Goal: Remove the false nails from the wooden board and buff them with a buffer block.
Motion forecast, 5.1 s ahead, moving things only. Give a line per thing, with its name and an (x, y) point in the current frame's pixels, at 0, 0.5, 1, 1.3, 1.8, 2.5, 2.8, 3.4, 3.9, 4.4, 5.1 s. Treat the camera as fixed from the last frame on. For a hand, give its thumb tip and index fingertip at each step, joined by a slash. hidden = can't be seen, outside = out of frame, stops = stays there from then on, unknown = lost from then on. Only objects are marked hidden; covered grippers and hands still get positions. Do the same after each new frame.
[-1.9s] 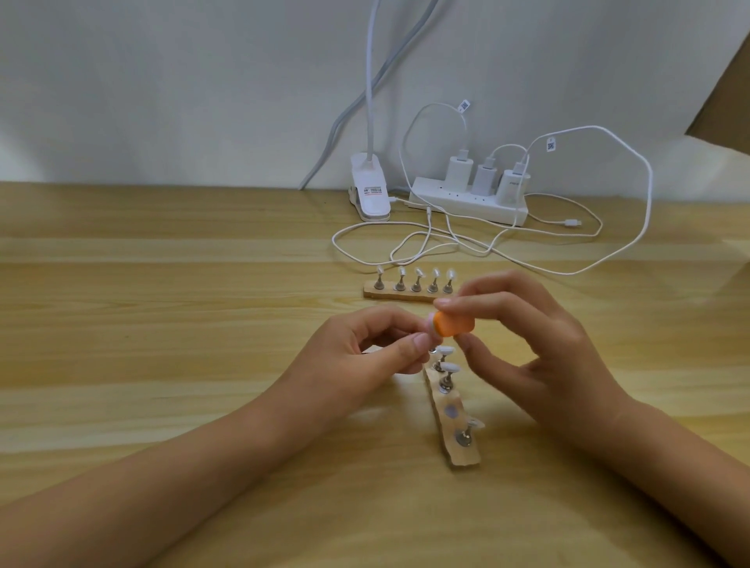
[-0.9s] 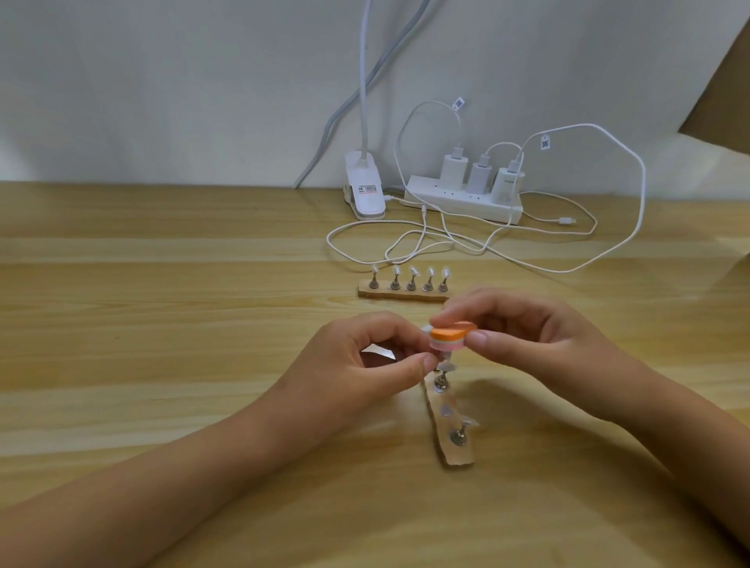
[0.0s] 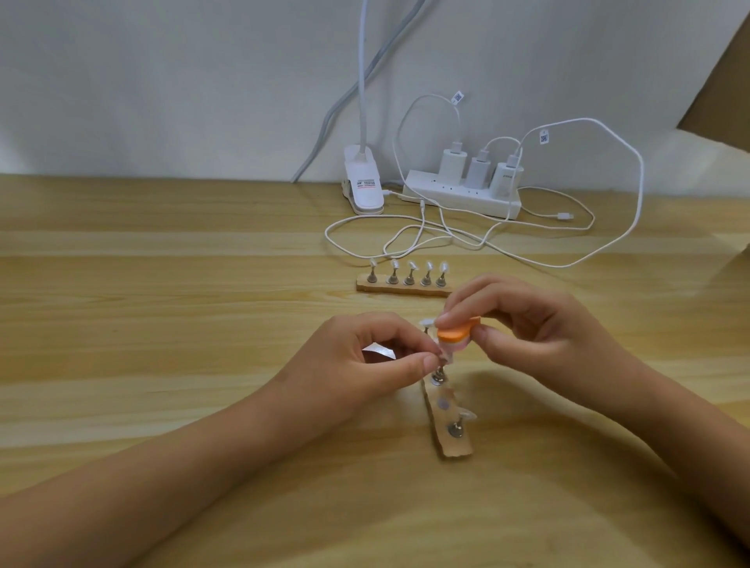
orange and pink buffer block: (457, 334) (475, 292) (453, 326) (477, 287) (447, 317) (444, 317) (450, 314) (481, 283) (461, 300) (473, 292) (474, 284)
false nail on metal stand: (444, 355) (437, 343) (440, 346) (435, 331) (436, 339) (435, 336) (429, 329) (431, 323) (466, 397) (463, 393) (444, 392)
left hand: (436, 363)/(444, 362) (431, 354)/(438, 350) (436, 356)/(442, 350) (434, 342)/(440, 337) (425, 342)/(437, 338) (431, 339)/(440, 336) (427, 341)/(434, 344) (431, 332)/(440, 329) (452, 399)/(461, 392) (450, 412)/(437, 413) (458, 418)/(465, 418)
right hand: (465, 336)/(441, 328) (480, 301)/(455, 278) (455, 329)/(434, 317) (476, 300)/(460, 261) (460, 315)/(434, 297) (458, 316)/(433, 295) (454, 320)/(437, 295) (481, 297)/(468, 270) (464, 313)/(448, 286) (476, 305)/(460, 275) (476, 297)/(464, 268)

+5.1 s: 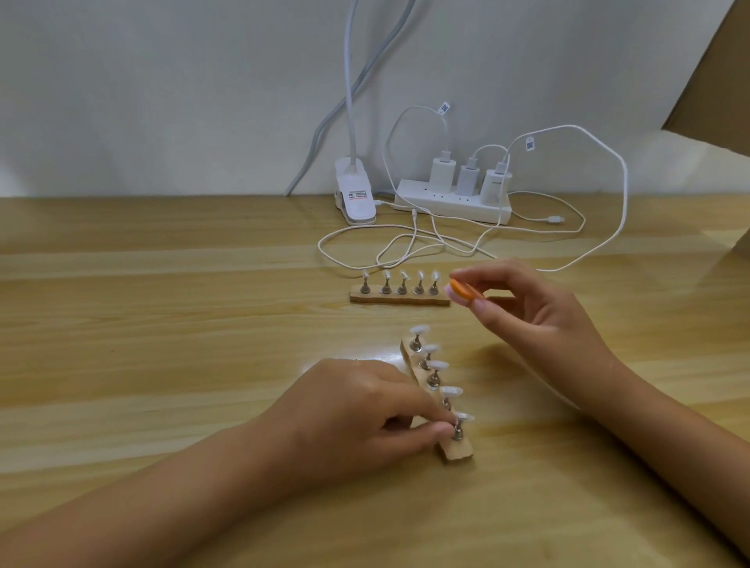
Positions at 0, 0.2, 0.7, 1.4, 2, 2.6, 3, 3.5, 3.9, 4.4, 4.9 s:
orange and pink buffer block: (463, 293) (466, 284) (465, 284) (433, 325) (434, 328) (428, 338) (437, 327) (439, 328) (437, 328) (433, 333) (446, 321)
false nail on metal stand: (459, 426) (444, 425) (445, 416) (410, 334) (413, 340) (414, 348) (417, 343) (421, 345) (414, 345) stops
left hand: (450, 427)/(457, 427) (446, 432)/(435, 427) (440, 409)/(444, 411) (405, 340)/(416, 337) (410, 347)/(418, 348) (414, 350)/(423, 350) (412, 351)/(420, 351) (416, 354)/(421, 352) (408, 353)/(411, 363) (405, 351)/(411, 364) (404, 347)/(414, 363)
right hand: (466, 306)/(452, 278) (471, 295)/(460, 268) (475, 297)/(459, 269) (440, 336)/(422, 312) (439, 333)/(421, 309) (441, 335)/(417, 314) (449, 331)/(423, 308) (449, 332)/(423, 310) (444, 338)/(421, 316) (439, 343)/(416, 324) (450, 331)/(428, 308)

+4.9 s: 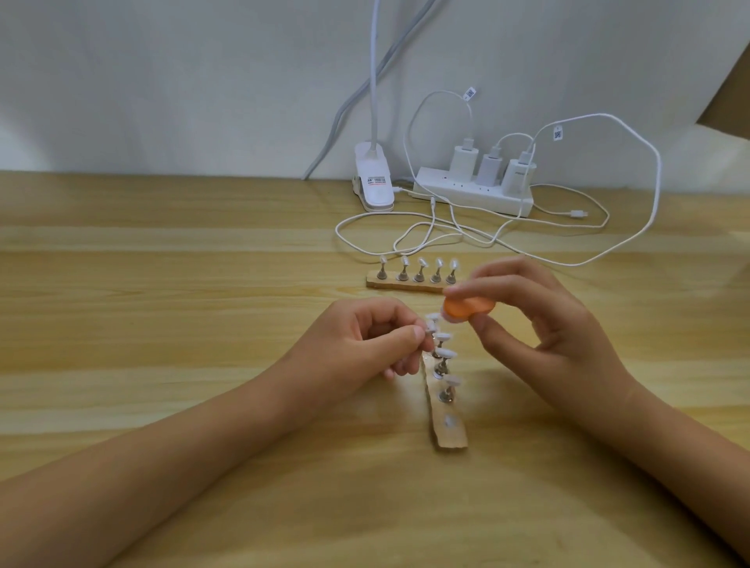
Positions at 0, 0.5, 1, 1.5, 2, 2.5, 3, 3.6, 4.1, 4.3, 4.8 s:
orange and pink buffer block: (466, 308) (455, 313) (455, 312) (464, 306) (452, 319) (458, 318) (463, 314) (461, 314) (457, 329) (454, 340) (475, 298)
false nail on metal stand: (430, 328) (434, 324) (428, 317) (430, 318) (431, 317) (434, 318) (438, 317) (439, 321) (446, 345) (443, 349) (446, 340)
left hand: (423, 332)/(432, 348) (427, 326)/(445, 344) (420, 315)/(439, 339) (423, 315)/(439, 344) (425, 314)/(443, 339) (427, 316)/(442, 340) (432, 323)/(448, 328) (434, 326)/(448, 331) (438, 348)/(450, 349) (439, 348)/(454, 343) (436, 346)/(447, 343)
right hand: (470, 318)/(449, 293) (466, 322)/(440, 298) (463, 323)/(443, 296) (465, 316)/(450, 291) (452, 332)/(445, 300) (457, 331)/(451, 307) (464, 325)/(456, 305) (464, 328)/(445, 302) (469, 328)/(437, 317) (467, 332)/(435, 322) (491, 298)/(469, 291)

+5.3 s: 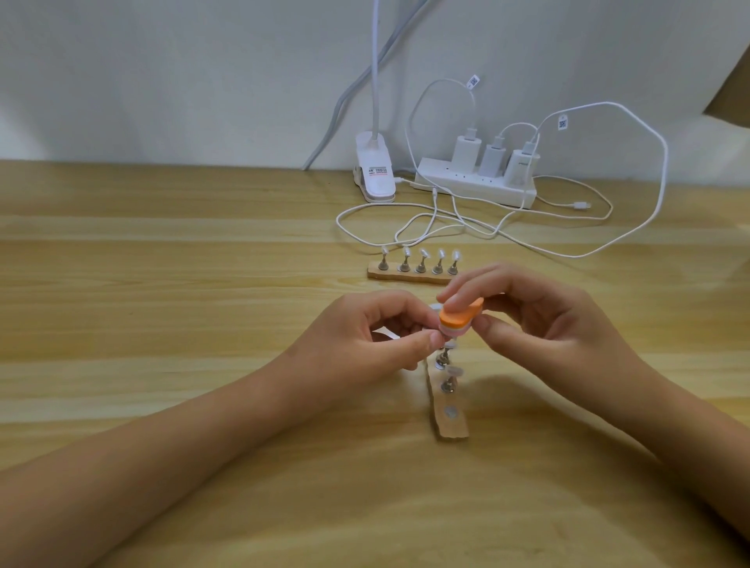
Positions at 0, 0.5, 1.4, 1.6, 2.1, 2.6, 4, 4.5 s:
orange and pink buffer block: (459, 317) (462, 306) (461, 326) (457, 319) (461, 305) (456, 298) (464, 294) (475, 295)
false nail on metal stand: (448, 336) (446, 326) (443, 338) (440, 333) (443, 323) (442, 318) stops
left hand: (442, 339)/(452, 333) (442, 330)/(452, 329) (442, 339)/(447, 335) (443, 337)/(446, 335) (439, 331)/(448, 328) (439, 332)/(447, 326) (435, 329)/(439, 333) (440, 325)/(447, 308)
right hand: (473, 322)/(451, 307) (469, 315)/(456, 299) (474, 322)/(452, 315) (467, 320)/(448, 312) (467, 318)/(442, 278) (456, 317)/(443, 274) (455, 311)/(453, 274) (481, 307)/(454, 279)

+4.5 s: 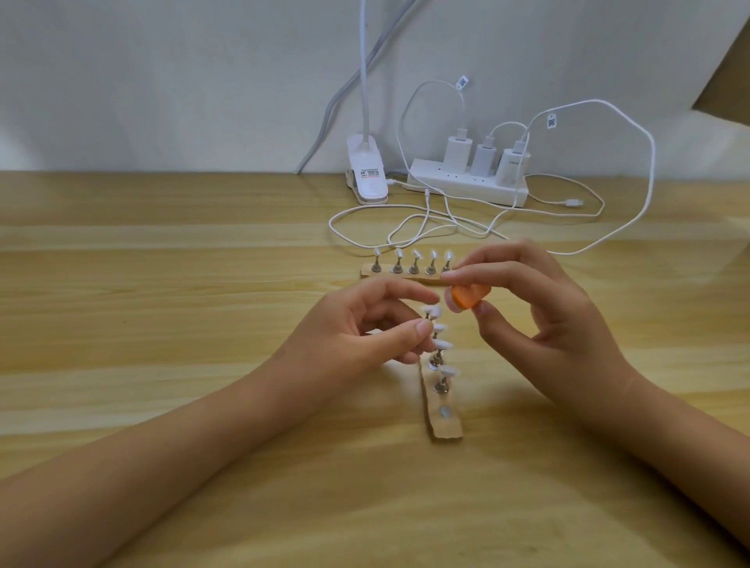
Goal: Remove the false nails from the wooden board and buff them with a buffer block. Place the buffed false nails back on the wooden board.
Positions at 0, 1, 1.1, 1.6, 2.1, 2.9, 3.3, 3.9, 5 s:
orange and pink buffer block: (466, 295) (460, 297) (473, 282) (465, 312) (497, 271) (488, 303) stops
wooden board with frosted false nails: (438, 379) (438, 379) (438, 379) (438, 379) (438, 379) (438, 379) (464, 381) hidden hidden
false nail on metal stand: (444, 381) (444, 381) (444, 381) (444, 381) (444, 381) (444, 381) (483, 382) hidden hidden
false nail on metal stand: (432, 315) (434, 316) (434, 319) (441, 337) (463, 386) (453, 408) (509, 404) hidden hidden
left hand: (431, 326)/(438, 309) (431, 331)/(428, 329) (429, 332)/(434, 327) (431, 346)/(427, 342) (457, 387)/(456, 385) (404, 336)/(347, 355) (317, 261)/(275, 311) unknown
right hand: (472, 307)/(445, 280) (461, 308)/(443, 283) (473, 298)/(453, 269) (473, 315)/(436, 303) (494, 279)/(512, 278) (518, 462)/(533, 436) (475, 420)/(506, 400) unknown

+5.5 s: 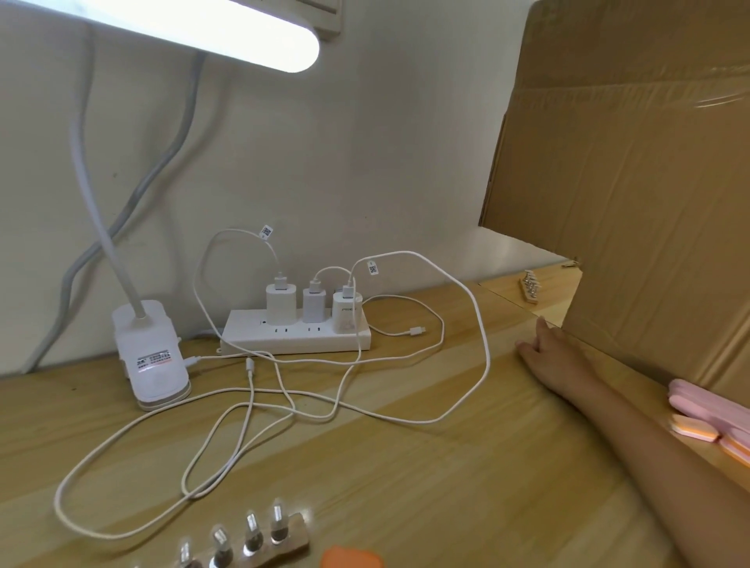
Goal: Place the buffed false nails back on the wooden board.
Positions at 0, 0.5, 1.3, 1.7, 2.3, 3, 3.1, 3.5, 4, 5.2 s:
orange and pink buffer block: (352, 560) (352, 560) (350, 477) hidden hidden outside outside outside outside outside
wooden board with glossy false nails: (234, 555) (234, 555) outside hidden hidden outside stops
clear false nail on metal stand: (156, 563) (156, 563) outside hidden hidden outside outside outside outside outside

